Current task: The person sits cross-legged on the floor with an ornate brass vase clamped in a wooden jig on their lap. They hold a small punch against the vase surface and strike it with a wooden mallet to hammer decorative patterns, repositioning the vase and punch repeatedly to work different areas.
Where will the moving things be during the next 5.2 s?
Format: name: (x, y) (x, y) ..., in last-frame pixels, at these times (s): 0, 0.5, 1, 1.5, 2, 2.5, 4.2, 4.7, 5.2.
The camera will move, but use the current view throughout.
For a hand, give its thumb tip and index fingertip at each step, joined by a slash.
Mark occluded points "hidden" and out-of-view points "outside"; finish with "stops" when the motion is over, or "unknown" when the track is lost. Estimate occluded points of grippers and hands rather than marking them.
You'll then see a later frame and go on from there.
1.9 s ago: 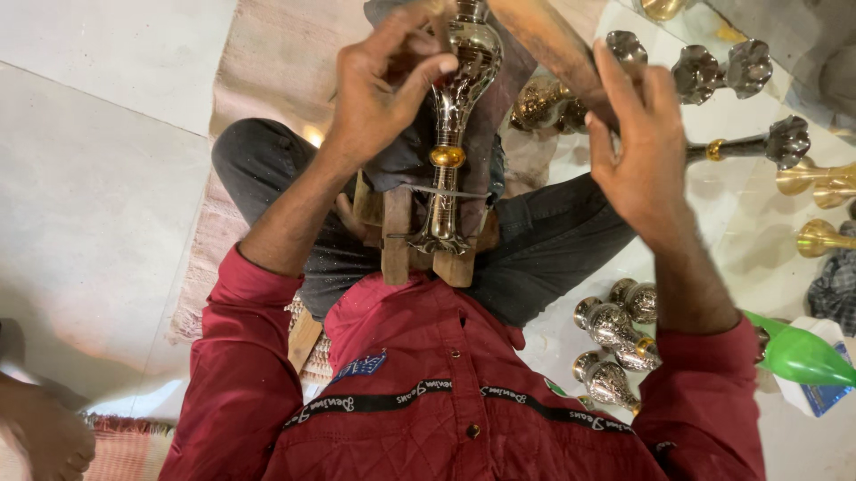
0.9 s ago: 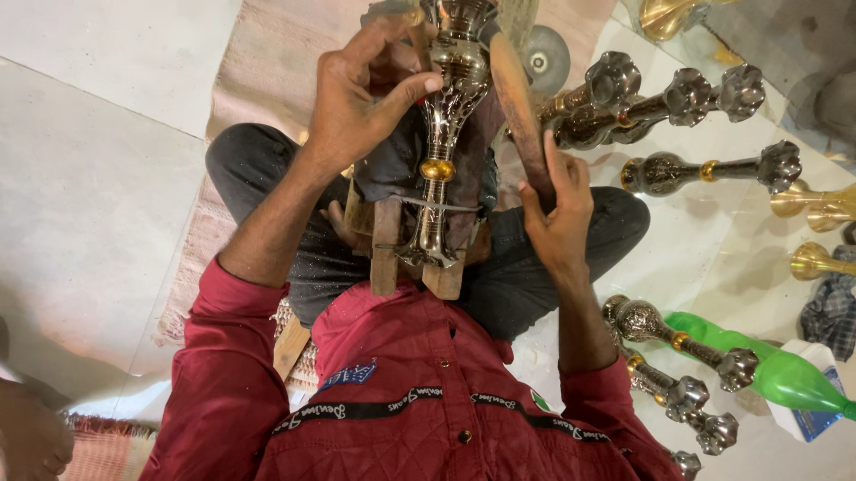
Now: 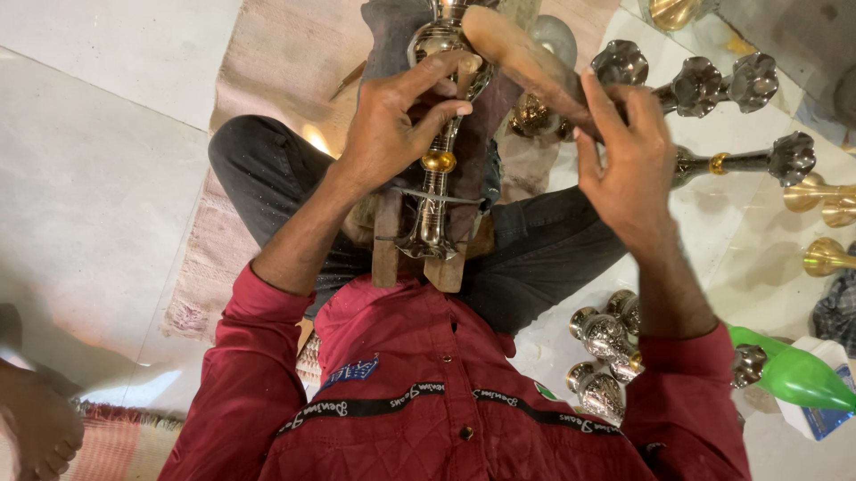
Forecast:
wooden mallet stick: (542, 73) (624, 41) (602, 35) (547, 36) (560, 33) (513, 5) (470, 12) (477, 12) (486, 11)
small metal punch: (465, 76) (470, 70) (468, 68) (471, 74) (444, 64) (450, 64) (432, 69) (428, 67) (426, 75)
left hand: (463, 111)/(466, 56) (469, 104)/(470, 49) (464, 104)/(463, 48) (467, 109)/(462, 56) (458, 97)/(447, 42) (461, 93)/(453, 46) (452, 86)/(424, 33) (452, 90)/(422, 47) (454, 85)/(416, 42)
right hand: (581, 135)/(590, 78) (623, 88)/(651, 7) (611, 84)/(590, 23) (627, 99)/(599, 35) (648, 67)/(600, 15) (621, 39)/outside (648, 2)/outside unknown

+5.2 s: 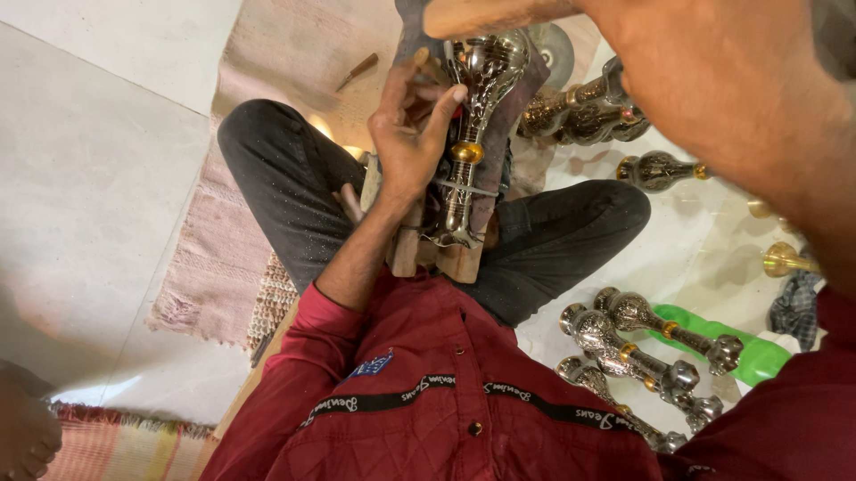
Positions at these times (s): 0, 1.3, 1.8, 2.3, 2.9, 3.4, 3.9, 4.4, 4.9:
wooden mallet stick: (508, 11) (584, 101) (597, 97) (558, 116) (652, 76) (633, 85) (626, 106) (552, 127) (445, 211)
small metal punch: (436, 71) (514, 103) (517, 94) (509, 95) (508, 92) (509, 93) (509, 95) (363, 71) (398, 161)
left hand: (462, 82)/(428, 38) (497, 118)/(531, 86) (496, 114)/(530, 75) (490, 121)/(520, 81) (490, 120)/(522, 73) (492, 117)/(522, 74) (493, 118)/(527, 76) (395, 82)/(376, 35) (420, 189)/(399, 151)
right hand: (644, 31)/outside (609, 160)/(645, 104) (622, 155)/(654, 102) (582, 170)/(593, 113) (604, 140)/(639, 81) (598, 141)/(623, 86) (607, 145)/(636, 88) (521, 188)/(541, 155) (432, 258)/(459, 228)

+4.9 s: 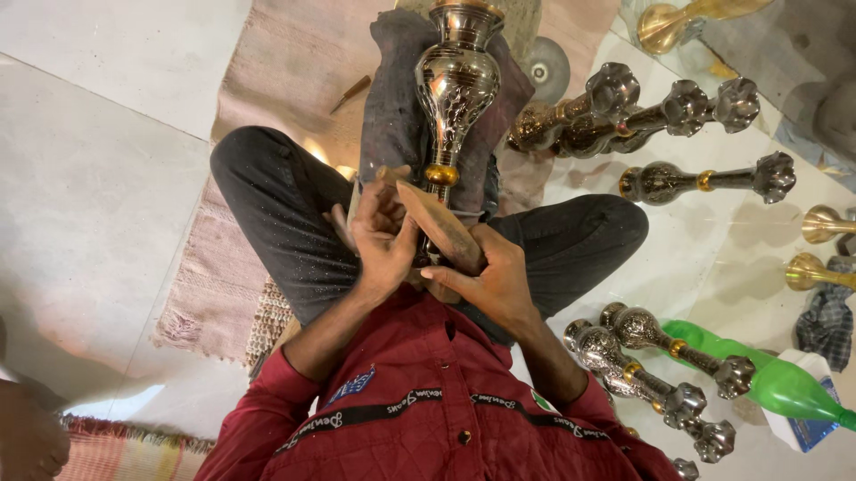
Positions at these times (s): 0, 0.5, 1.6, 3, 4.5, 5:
wooden mallet stick: (441, 227) (464, 218) (530, 138) (581, 118) (659, 103) (546, 92)
small metal punch: (393, 179) (388, 176) (506, 101) (502, 85) (502, 87) (497, 62)
left hand: (416, 206)/(394, 169) (420, 199)/(395, 163) (472, 114)/(518, 85) (482, 106)/(511, 72) (479, 108)/(516, 65) (474, 92)/(503, 43)
right hand: (429, 274)/(457, 244) (448, 268)/(452, 240) (521, 203)/(556, 150) (579, 187)/(609, 135) (589, 153)/(640, 107) (572, 163)/(582, 103)

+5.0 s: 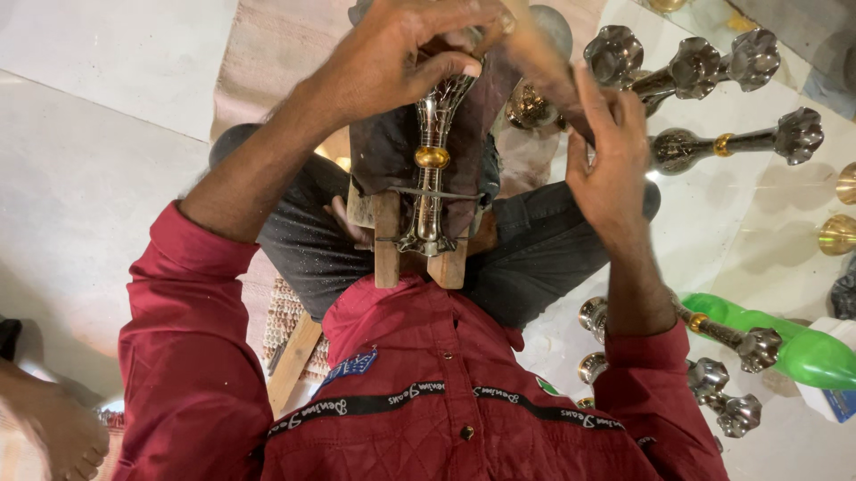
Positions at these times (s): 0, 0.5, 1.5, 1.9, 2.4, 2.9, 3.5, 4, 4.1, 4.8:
wooden mallet stick: (546, 64) (575, 33) (576, 23) (588, 38) (557, 28) outside outside outside (618, 4) hidden
small metal punch: (491, 37) (491, 41) (488, 35) (451, 15) (465, 15) (468, 13) (462, 12) (433, 9) (435, 9) (454, 4)
left hand: (469, 71)/(494, 16) (469, 74)/(495, 17) (473, 67)/(489, 12) (450, 37)/(454, 14) (463, 46)/outside (463, 41)/outside (461, 47)/outside (447, 31)/outside (421, 21)/(411, 6) (465, 25)/outside
right hand: (579, 138)/(584, 73) (622, 101)/(632, 35) (625, 92)/(631, 11) (611, 100)/(620, 31) (643, 78)/(605, 20) (690, 29)/outside (671, 28)/outside (684, 54)/outside (665, 56)/outside (677, 2)/outside

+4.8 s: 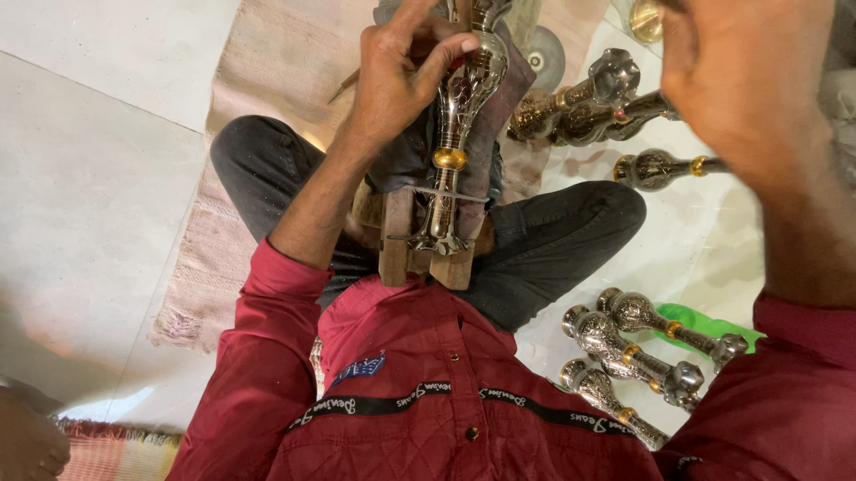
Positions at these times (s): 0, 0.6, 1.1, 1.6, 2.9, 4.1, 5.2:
wooden mallet stick: hidden hidden (616, 17) (654, 24) (562, 57) (571, 52) (511, 51)
small metal punch: (464, 15) (465, 15) (459, 13) (473, 21) (467, 30) (422, 30) hidden
left hand: (472, 36)/outside (467, 40)/(465, 8) (465, 32)/(459, 33) (472, 49)/outside (462, 59)/(466, 1) (443, 49)/(438, 2) (434, 82)/(427, 62)
right hand: (669, 31)/(670, 4) (692, 21)/(693, 10) (697, 59)/(662, 20) (654, 50)/(658, 18) (620, 109)/(607, 60) (640, 118)/(623, 56) (667, 113)/(616, 53)

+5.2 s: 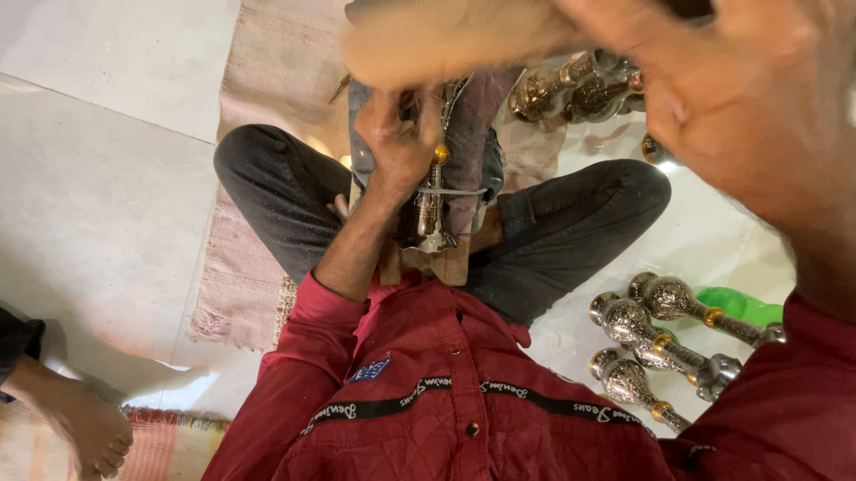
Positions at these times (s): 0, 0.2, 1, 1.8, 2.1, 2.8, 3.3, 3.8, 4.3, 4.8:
wooden mallet stick: (495, 29) (497, 27) (529, 32) (557, 23) (566, 48) outside hidden hidden hidden hidden
small metal punch: hidden hidden hidden (429, 57) (370, 23) (410, 17) (417, 19) (423, 10) (427, 7) (432, 4)
left hand: (436, 70)/(426, 50) (432, 65)/(417, 43) (432, 73)/(418, 50) (437, 56)/(436, 42) (394, 45)/outside (438, 36)/outside (440, 37)/outside (446, 31)/outside (456, 19)/outside (456, 22)/outside
right hand: (679, 78)/(607, 18) (682, 67)/(606, 9) (683, 58)/(604, 20) (688, 68)/(625, 15) (619, 106)/(605, 47) (680, 36)/outside outside outside outside outside

